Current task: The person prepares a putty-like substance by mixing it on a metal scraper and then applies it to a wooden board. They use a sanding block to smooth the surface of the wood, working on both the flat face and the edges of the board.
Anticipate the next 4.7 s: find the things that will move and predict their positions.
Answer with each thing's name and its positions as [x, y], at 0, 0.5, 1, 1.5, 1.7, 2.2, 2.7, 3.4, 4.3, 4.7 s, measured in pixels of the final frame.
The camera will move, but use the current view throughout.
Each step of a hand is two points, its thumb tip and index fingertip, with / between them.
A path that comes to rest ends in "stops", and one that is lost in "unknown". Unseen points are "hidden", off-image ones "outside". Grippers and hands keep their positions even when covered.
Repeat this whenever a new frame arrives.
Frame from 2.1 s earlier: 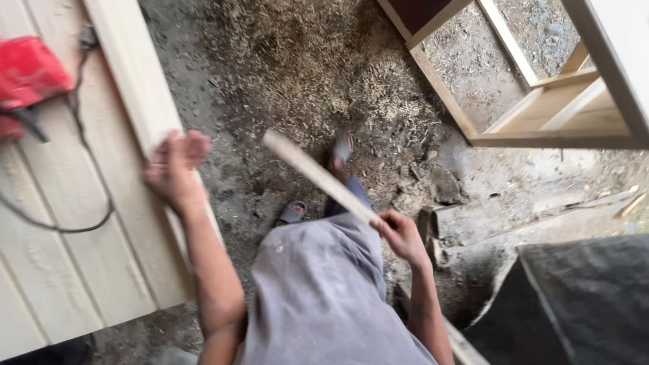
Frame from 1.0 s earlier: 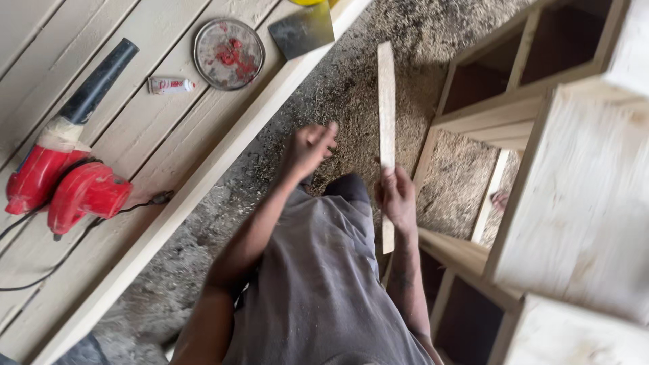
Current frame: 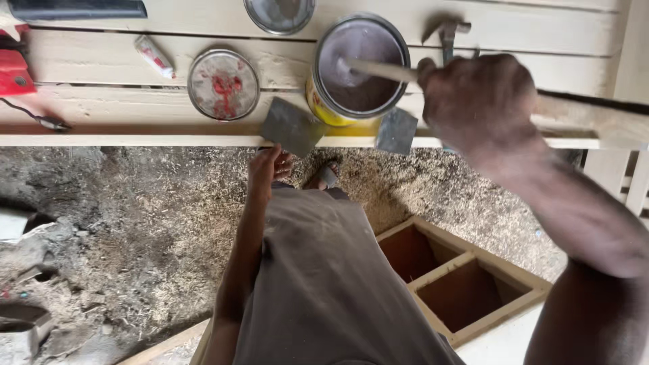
long wooden stick: [497, 93] [493, 92] [482, 71] [494, 117] [501, 131] [506, 120] [505, 108] [389, 61] stops
large metal scraper: [292, 127] [292, 127] [292, 129] [250, 95] [241, 84] [280, 124] [289, 125] [293, 124] [345, 158] [340, 131]
small metal scraper: [396, 131] [396, 131] [396, 131] [396, 131] [396, 131] [396, 131] [396, 131] [396, 131] [418, 152] [362, 200]
left hand: [277, 144]/[282, 149] [283, 138]/[289, 151] [291, 144]/[295, 151] [249, 122]/[253, 116] [235, 113]/[237, 96] [263, 130]/[269, 116] [267, 127]/[272, 116] [262, 129]/[266, 112] [326, 154]/[327, 139] [319, 125]/[325, 115]
right hand: [434, 84]/[449, 78] [419, 84]/[441, 93] [421, 69]/[466, 96] [434, 99]/[477, 110] [439, 90]/[453, 104] [460, 97]/[470, 99] [442, 90]/[451, 91] outside [420, 160]/[420, 150] [367, 223]/[373, 199]

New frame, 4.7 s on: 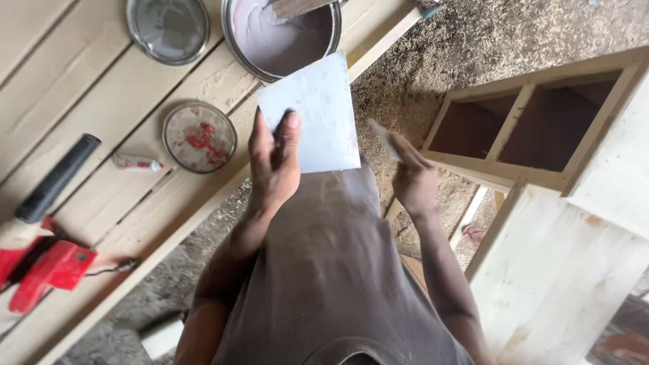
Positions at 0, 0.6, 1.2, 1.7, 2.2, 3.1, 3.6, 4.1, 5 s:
large metal scraper: [312, 115] [339, 142] [400, 173] [384, 109] [410, 150] [330, 143] [376, 135] [417, 135] [263, 152]
small metal scraper: [385, 140] [372, 198] [425, 185] [458, 205] [447, 239] [533, 126] [461, 204] [509, 156] [313, 162]
left hand: [294, 118]/[292, 102] [309, 150]/[323, 142] [358, 188]/[364, 171] [364, 155]/[362, 122] [387, 215]/[406, 168] [321, 190]/[297, 138] [350, 171]/[342, 129] [391, 146]/[386, 124] [272, 157]/[269, 148]
right hand: [405, 157]/[394, 132] [398, 225]/[390, 205] [426, 195]/[424, 172] [439, 213]/[453, 192] [404, 225]/[455, 208] [489, 147]/[514, 105] [458, 186]/[492, 153] [447, 180]/[459, 167] [326, 175]/[308, 153]

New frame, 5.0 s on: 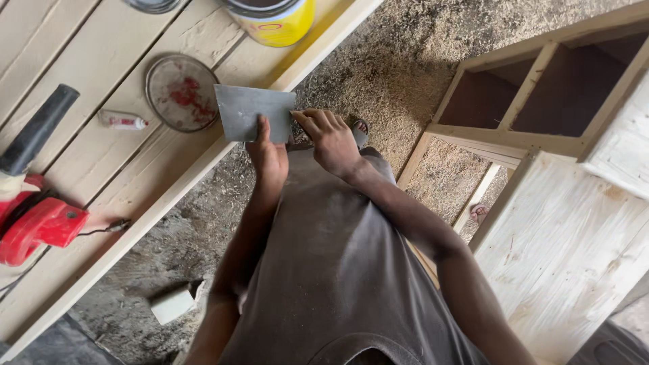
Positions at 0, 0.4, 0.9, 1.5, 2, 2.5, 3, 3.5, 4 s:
large metal scraper: [255, 113] [256, 110] [256, 108] [254, 118] [300, 152] [318, 149] [320, 147] [339, 158] [335, 148]
small metal scraper: [304, 120] [309, 107] [306, 109] [309, 103] [354, 86] [363, 96] [376, 119] [387, 122] [373, 100]
left hand: [263, 117]/[262, 109] [263, 116]/[265, 109] [265, 113]/[261, 106] [258, 135]/[262, 132] [300, 157]/[322, 138] [317, 163]/[344, 140] [314, 159]/[322, 128] [340, 169]/[356, 144] [345, 150]/[343, 122]
right hand: [319, 135]/[298, 109] [294, 123]/[283, 94] [284, 115]/[282, 85] [309, 104]/[306, 94] [373, 77]/[367, 68] [381, 90]/[376, 80] [387, 115]/[381, 109] [398, 110]/[400, 95] [382, 104]/[378, 97]

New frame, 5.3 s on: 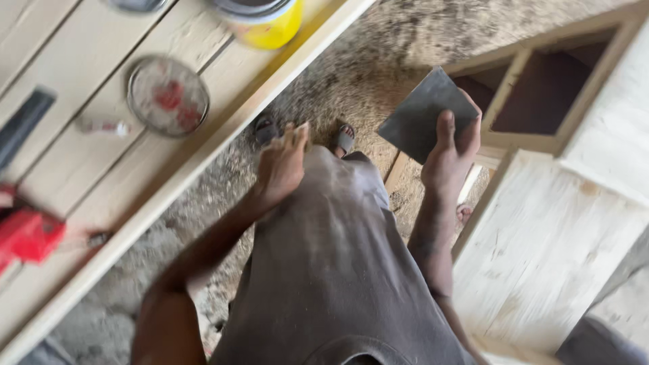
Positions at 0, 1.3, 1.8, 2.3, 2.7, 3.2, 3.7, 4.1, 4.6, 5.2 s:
large metal scraper: [294, 137] [330, 140] [346, 135] [348, 139] [340, 116] [340, 105] [319, 81] [292, 73] [285, 76] [209, 91]
small metal scraper: [426, 117] [408, 124] [406, 133] [400, 143] [405, 163] [389, 138] [394, 126] [353, 155] [393, 120] [309, 142]
left hand: [297, 145]/[304, 112] [352, 160]/[358, 123] [349, 150]/[371, 121] [360, 153]/[382, 123] [324, 133]/[343, 106] [326, 96]/[331, 97] [308, 83]/[310, 79] [272, 76]/[275, 61] [260, 76]/[262, 66] [189, 92]/[204, 92]
right hand: [446, 112]/[451, 97] [424, 114]/[426, 100] [419, 126]/[414, 119] [402, 134]/[399, 129] [415, 156]/[410, 154] [382, 161]/[375, 147] [379, 171]/[355, 159] [345, 193]/[339, 178] [375, 140]/[364, 129] [319, 139]/[313, 133]

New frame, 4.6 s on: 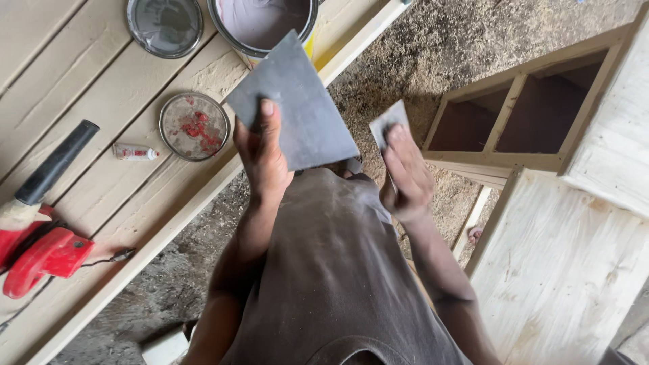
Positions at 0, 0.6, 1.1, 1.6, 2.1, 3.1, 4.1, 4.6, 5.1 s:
long wooden stick: hidden outside outside outside outside outside outside outside [355, 14]
large metal scraper: [291, 105] [226, 124] [303, 125] [244, 110] [189, 94] [191, 69] outside outside outside
small metal scraper: [391, 137] [316, 163] [318, 89] [248, 76] [201, 61] [142, 54] outside hidden hidden
left hand: [270, 107]/[271, 99] [208, 126]/[221, 125] [288, 126]/[292, 147] [229, 121]/[237, 114] [166, 103]/[180, 102] [163, 83]/[175, 72] outside/[220, 2] outside outside/[218, 19]
right hand: [377, 157]/[365, 147] [325, 159]/[319, 154] [335, 76]/[334, 105] outside outside outside outside [475, 43]/[458, 16] [523, 49]/[515, 26]

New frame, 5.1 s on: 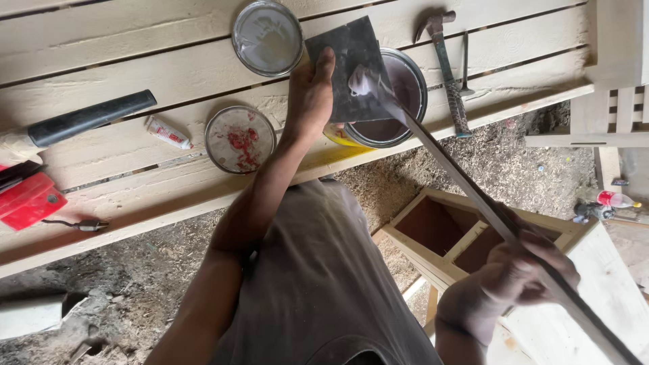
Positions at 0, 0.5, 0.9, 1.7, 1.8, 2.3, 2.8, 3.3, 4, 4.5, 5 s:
long wooden stick: [502, 223] [544, 170] [522, 157] [488, 149] [492, 148] [551, 125] [517, 153] [508, 184] [529, 157] [509, 163] [515, 176]
large metal scraper: [348, 71] [350, 72] [313, 66] [286, 73] [289, 73] [335, 66] [348, 68] [336, 64] [347, 68] [348, 76] [334, 69]
left hand: [328, 53]/[329, 86] [330, 59]/[331, 90] [286, 56]/[295, 88] [259, 63]/[274, 77] [263, 62]/[275, 84] [319, 56]/[326, 84] [327, 49]/[327, 80] [315, 51]/[323, 80] [322, 56]/[325, 87] [324, 59]/[334, 77] [311, 61]/[326, 75]
right hand: [555, 265]/[552, 242] outside/[632, 225] [572, 173]/[564, 156] [518, 150]/[499, 136] [528, 153]/[509, 139] [640, 165]/[613, 147] [588, 179]/[584, 168] [607, 231]/[607, 214] [632, 229]/[619, 200] [613, 204]/[606, 187] [589, 209]/[598, 203]

